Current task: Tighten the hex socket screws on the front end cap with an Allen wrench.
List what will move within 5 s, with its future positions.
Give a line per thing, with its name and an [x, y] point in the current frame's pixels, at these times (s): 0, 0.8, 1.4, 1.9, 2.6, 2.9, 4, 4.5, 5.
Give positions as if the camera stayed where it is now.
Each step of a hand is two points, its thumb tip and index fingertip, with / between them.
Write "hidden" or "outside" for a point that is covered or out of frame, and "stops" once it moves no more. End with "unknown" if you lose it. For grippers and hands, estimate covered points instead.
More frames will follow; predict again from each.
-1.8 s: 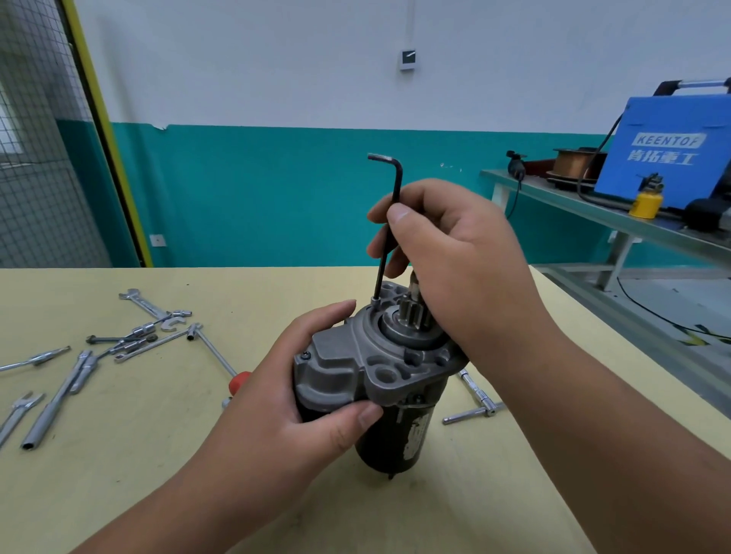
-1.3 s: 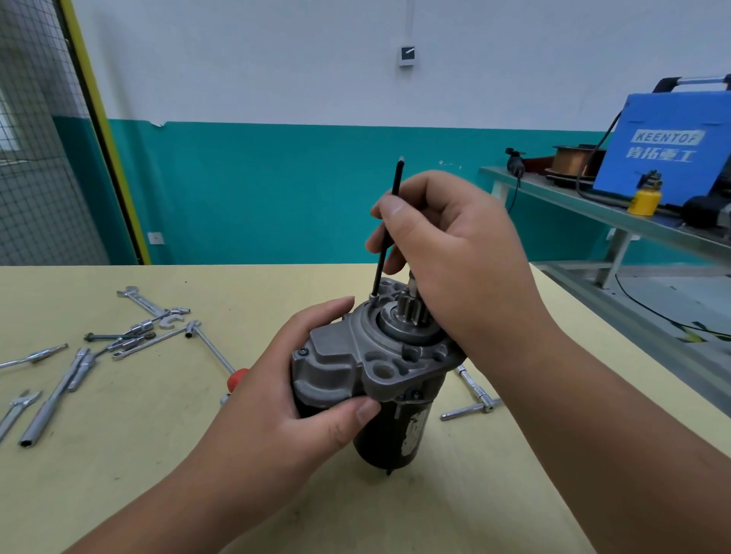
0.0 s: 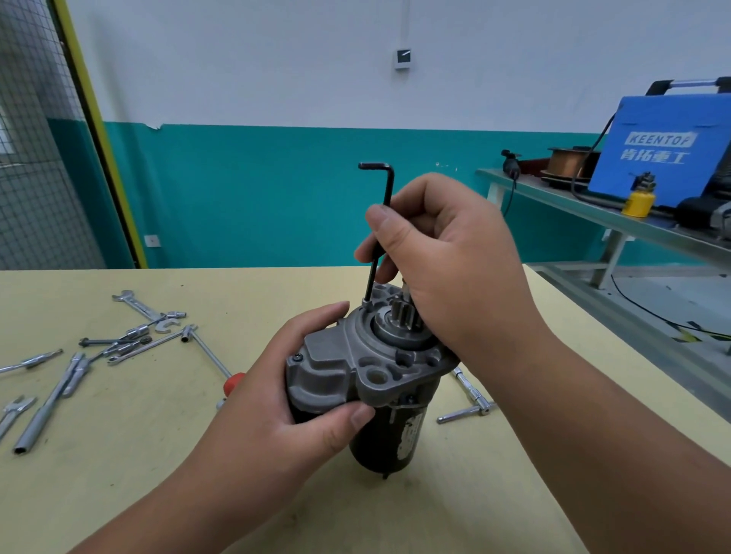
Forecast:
black L-shaped Allen wrench: [382, 222] [383, 221] [385, 226] [387, 227] [338, 228] [242, 390] [242, 390] [171, 247] [107, 117]
starter motor with gray end cap: [376, 372] [377, 371] [376, 371] [377, 372] [378, 372] [379, 371] hidden [372, 360] [362, 395]
left hand: [377, 421]/[354, 314] [379, 421]/[355, 315] [378, 422]/[355, 314] [378, 422]/[358, 318] [377, 422]/[354, 313] [379, 422]/[346, 298] unknown
right hand: [373, 211]/[382, 230] [385, 202]/[375, 220] [387, 204]/[369, 226] [375, 203]/[378, 233] [384, 221]/[361, 237] [360, 237]/[355, 266] outside unknown

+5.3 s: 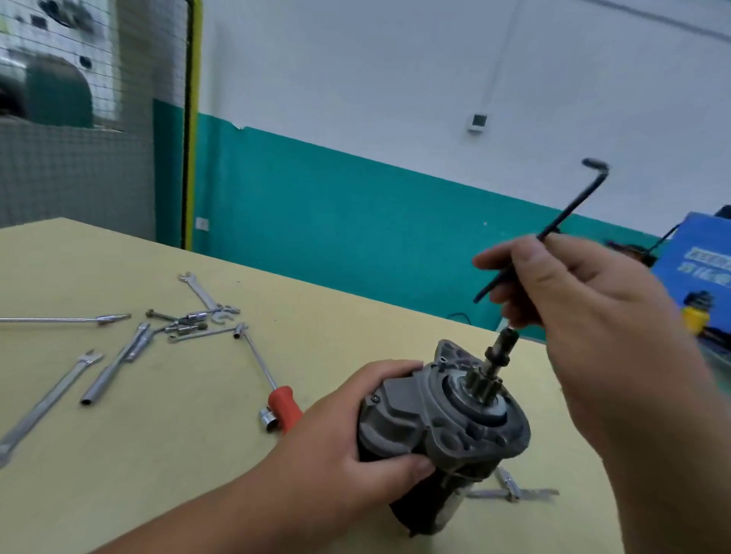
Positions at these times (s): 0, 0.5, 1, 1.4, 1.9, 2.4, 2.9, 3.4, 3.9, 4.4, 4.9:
black L-shaped Allen wrench: [551, 227] [472, 284] [461, 285] [463, 282] [462, 281] [458, 283] [456, 286] [459, 281] [447, 283] [452, 287] [457, 288]
left hand: [431, 459]/[425, 372] [434, 468]/[429, 376] [434, 473]/[430, 380] [441, 478]/[430, 367] [442, 471]/[438, 395] [441, 470]/[439, 398] [440, 472]/[438, 400] [442, 483]/[435, 372] [436, 483]/[433, 374] stops
right hand: [524, 240]/[481, 257] [453, 303]/[460, 323] [446, 303]/[454, 331] [457, 302]/[456, 331] [462, 301]/[457, 327] [460, 299]/[459, 323] [460, 300]/[462, 325] [465, 298]/[457, 318] [464, 304]/[454, 317] [458, 309]/[466, 321] [458, 311]/[463, 321]

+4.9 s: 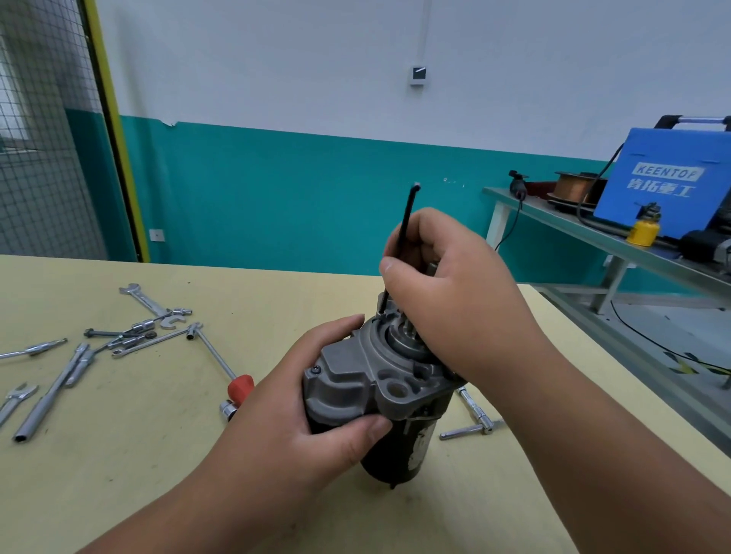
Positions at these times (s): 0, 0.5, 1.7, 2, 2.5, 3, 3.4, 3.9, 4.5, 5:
right hand: [387, 258]/[392, 267] [383, 249]/[402, 277] [391, 246]/[390, 270] [383, 248]/[400, 273] [385, 245]/[399, 274] [386, 244]/[400, 274] [386, 242]/[399, 273] [392, 245]/[396, 271] [389, 245]/[401, 275] [387, 243]/[402, 273]

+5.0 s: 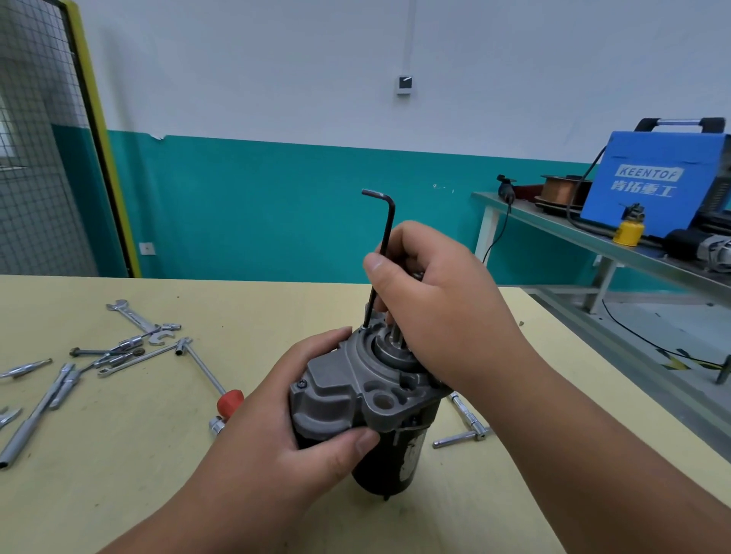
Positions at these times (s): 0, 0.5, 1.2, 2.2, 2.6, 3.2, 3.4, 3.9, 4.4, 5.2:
right hand: [370, 254]/[386, 283] [374, 256]/[378, 282] [375, 254]/[382, 283] [375, 253]/[372, 284] stops

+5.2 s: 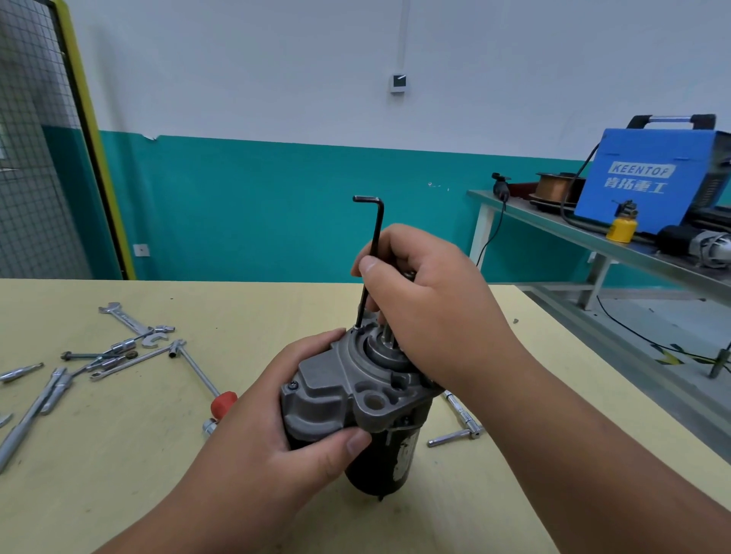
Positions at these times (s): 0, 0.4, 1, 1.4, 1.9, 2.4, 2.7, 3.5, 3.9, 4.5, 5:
right hand: [369, 258]/[366, 283] [362, 259]/[372, 287] [364, 257]/[365, 283] [363, 257]/[371, 286] [362, 258]/[378, 286] [361, 257]/[376, 287] [366, 258]/[365, 283] [357, 255]/[375, 286] [364, 257]/[370, 285] [357, 256]/[381, 288] [365, 255]/[371, 283]

